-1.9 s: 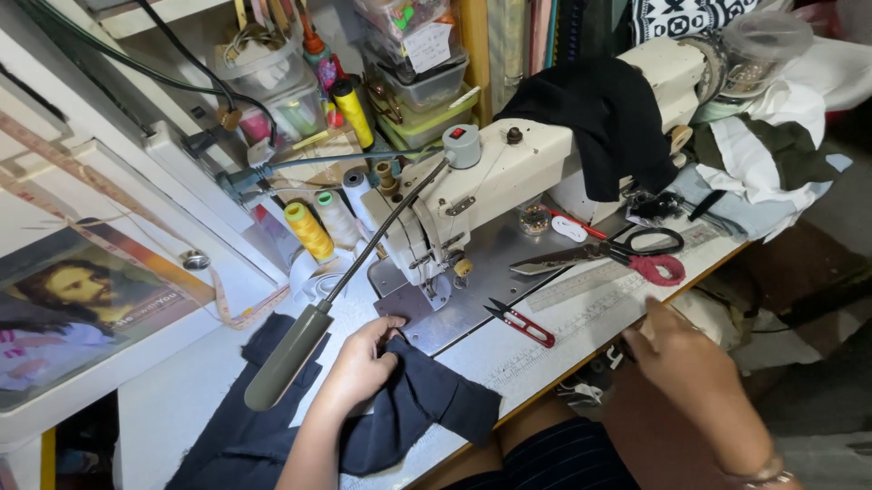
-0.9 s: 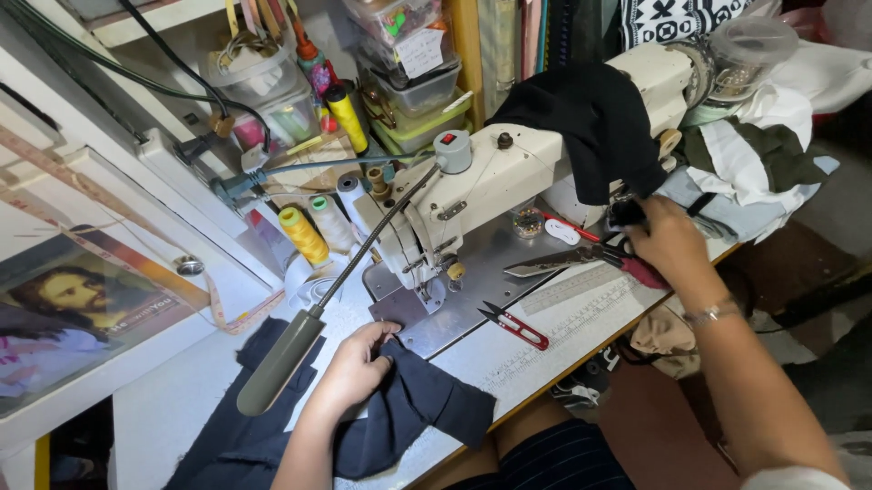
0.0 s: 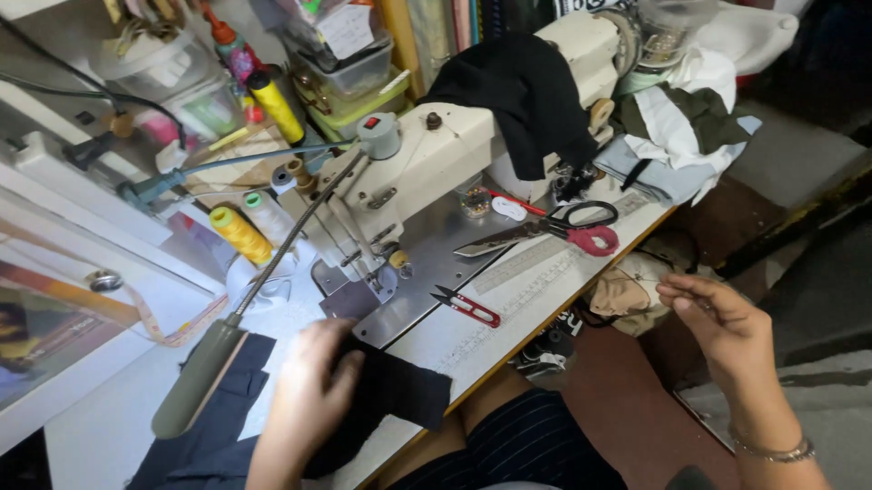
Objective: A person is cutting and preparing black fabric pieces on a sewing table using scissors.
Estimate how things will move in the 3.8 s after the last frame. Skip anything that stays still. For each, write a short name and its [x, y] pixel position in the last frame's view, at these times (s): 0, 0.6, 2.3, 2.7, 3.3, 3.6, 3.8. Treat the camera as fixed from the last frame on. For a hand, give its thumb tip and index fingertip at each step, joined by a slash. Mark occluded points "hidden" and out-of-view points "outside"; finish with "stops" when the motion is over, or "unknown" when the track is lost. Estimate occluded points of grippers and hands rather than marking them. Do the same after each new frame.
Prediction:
black fabric piece: [307, 429] [337, 409] stops
left hand: [361, 361]/[360, 327] [651, 344]/[647, 289] unknown
right hand: [677, 303]/[672, 284] [717, 336]/[726, 331] [589, 172]/[586, 176] [572, 195]/[570, 183] [645, 238]/[651, 191] [604, 309]/[592, 290] [504, 377]/[485, 358]

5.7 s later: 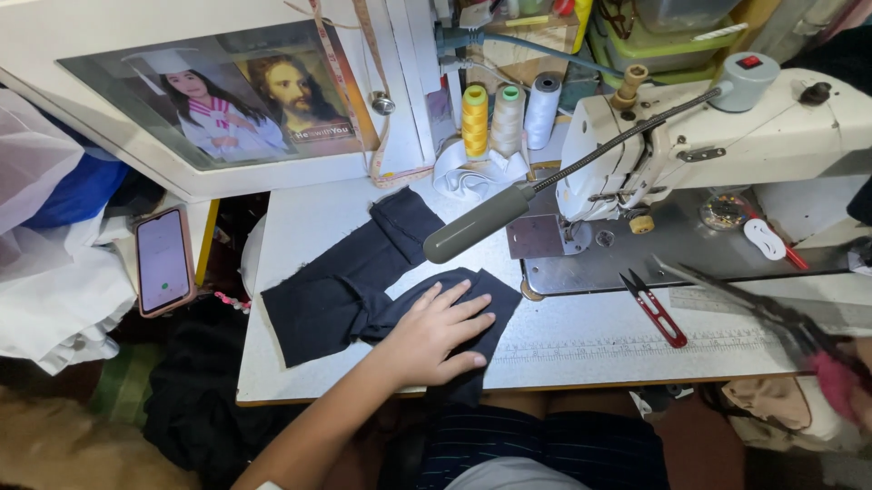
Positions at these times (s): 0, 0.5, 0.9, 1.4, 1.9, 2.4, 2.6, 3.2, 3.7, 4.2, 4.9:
black fabric piece: [375, 302] [381, 285] [382, 250] [388, 240] [301, 213] [301, 213] [301, 213] [353, 237] [332, 221] [342, 226] [331, 222]
large scissors with pink-wrapped handle: hidden [677, 374] [622, 388] [610, 389] [598, 391] [600, 389] [596, 386] [590, 385] [594, 397] [592, 412] [588, 393]
left hand: [486, 361]/[494, 318] [425, 331]/[400, 287] [408, 266]/[414, 232] [471, 291]/[475, 245] [526, 276]/[466, 215] [483, 266]/[454, 217] [438, 241]/[435, 233] [475, 284]/[458, 276] [459, 278]/[465, 257] [446, 310]/[457, 262] [346, 239]/[363, 252]

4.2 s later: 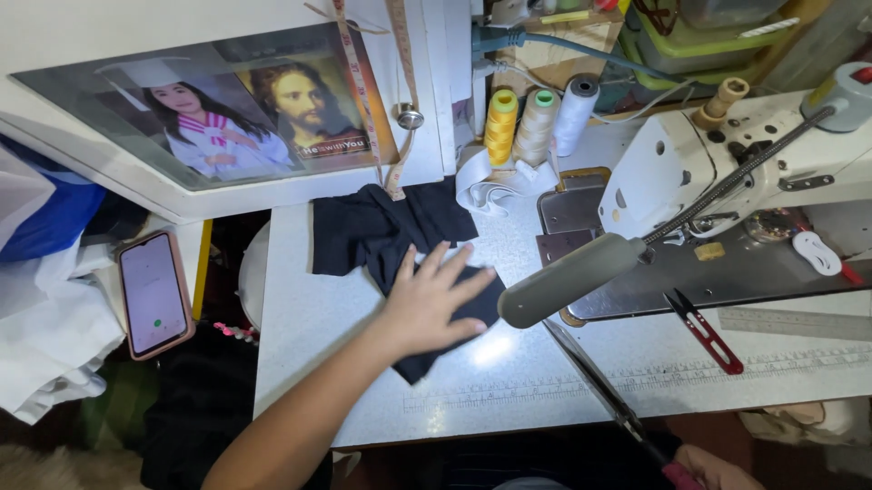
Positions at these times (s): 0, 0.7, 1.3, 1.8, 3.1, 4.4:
black fabric piece: [402, 252] [395, 250] [394, 248] [400, 238] [387, 234] [385, 231]
large scissors with pink-wrapped handle: [627, 416] [626, 400] [608, 401] [599, 406] [603, 415] [599, 416]
left hand: [486, 325]/[493, 271] [373, 251]/[394, 266] [488, 322]/[507, 290] [501, 346]/[514, 308] [516, 367]/[525, 319] [514, 368]/[521, 322]
right hand: [667, 466]/outside [660, 473]/[670, 467] [636, 477]/[640, 470] [630, 456]/[630, 463] [616, 489]/outside [602, 480]/outside

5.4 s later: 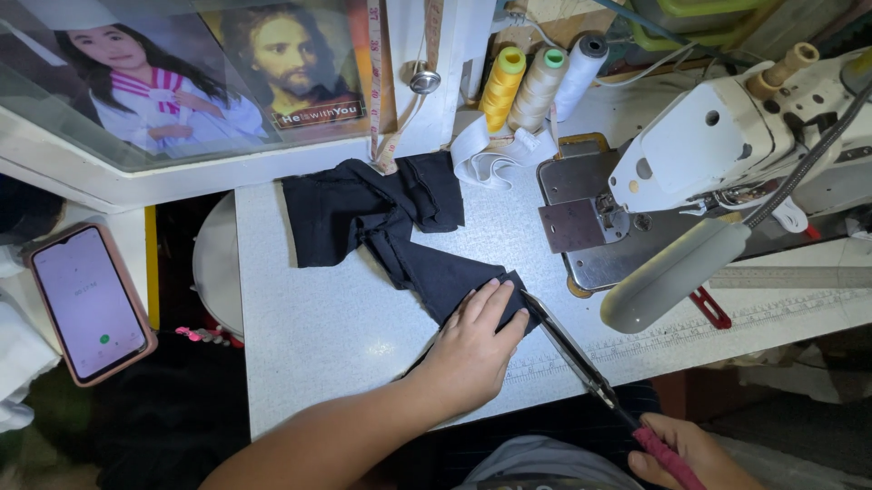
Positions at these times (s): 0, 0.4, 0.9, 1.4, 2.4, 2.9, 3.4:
left hand: [495, 347]/[522, 314] [506, 348]/[524, 314] [508, 347]/[523, 313] [511, 352]/[522, 315] stops
right hand: [618, 450]/[639, 462] [610, 449]/[628, 456] [613, 449]/[634, 460] [615, 451]/[639, 459] [605, 444]/[631, 453] [606, 437]/[641, 443] [600, 437]/[626, 445]

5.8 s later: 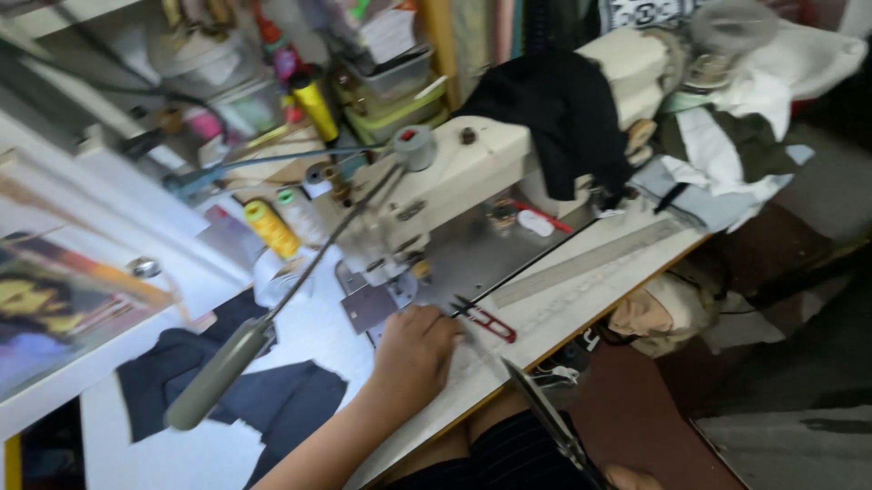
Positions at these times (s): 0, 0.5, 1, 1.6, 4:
black fabric piece: [252, 391] [252, 391] [252, 391] [252, 391] [229, 383]
large scissors with pink-wrapped handle: hidden hidden [679, 413] [674, 404] [497, 440]
left hand: [458, 333]/[455, 333] [666, 195]/[658, 202] [637, 201]/[629, 209] [607, 215]/[611, 211] outside/[269, 468]

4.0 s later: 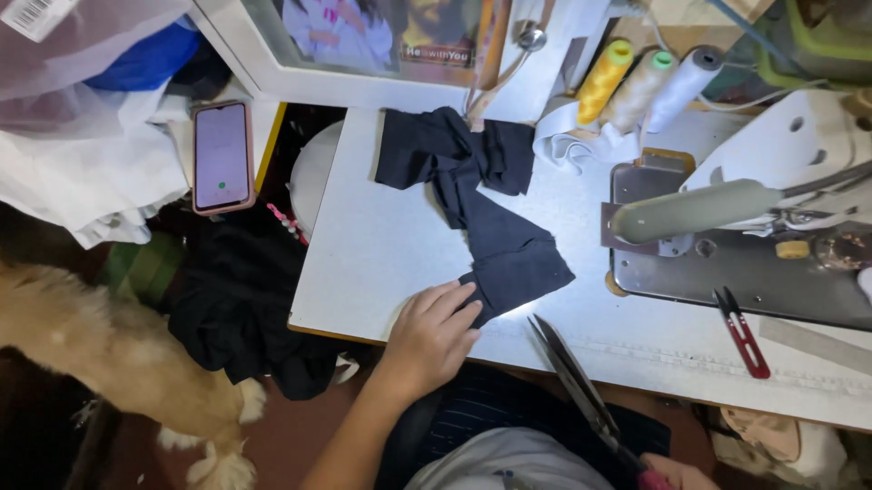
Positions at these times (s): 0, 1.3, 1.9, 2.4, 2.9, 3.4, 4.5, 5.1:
black fabric piece: [474, 204] [459, 206] [452, 205] [449, 204] [450, 204] [451, 203] [449, 201] [479, 205]
large scissors with pink-wrapped handle: [606, 425] [577, 415] [576, 416] [566, 404] [559, 398] [558, 398] [544, 376] [658, 318]
left hand: [473, 328]/[478, 305] [466, 322]/[480, 311] [463, 322]/[475, 315] [464, 321]/[471, 318] [466, 319]/[473, 317] [469, 321]/[475, 318] [465, 319]/[471, 322] [469, 327]/[473, 325]
right hand: [637, 471]/outside [585, 482]/[589, 478] [579, 482]/[578, 467] [569, 461]/[571, 467] [557, 453]/[568, 461] [556, 451]/[568, 461] [545, 429]/[555, 440] [648, 362]/[696, 374]

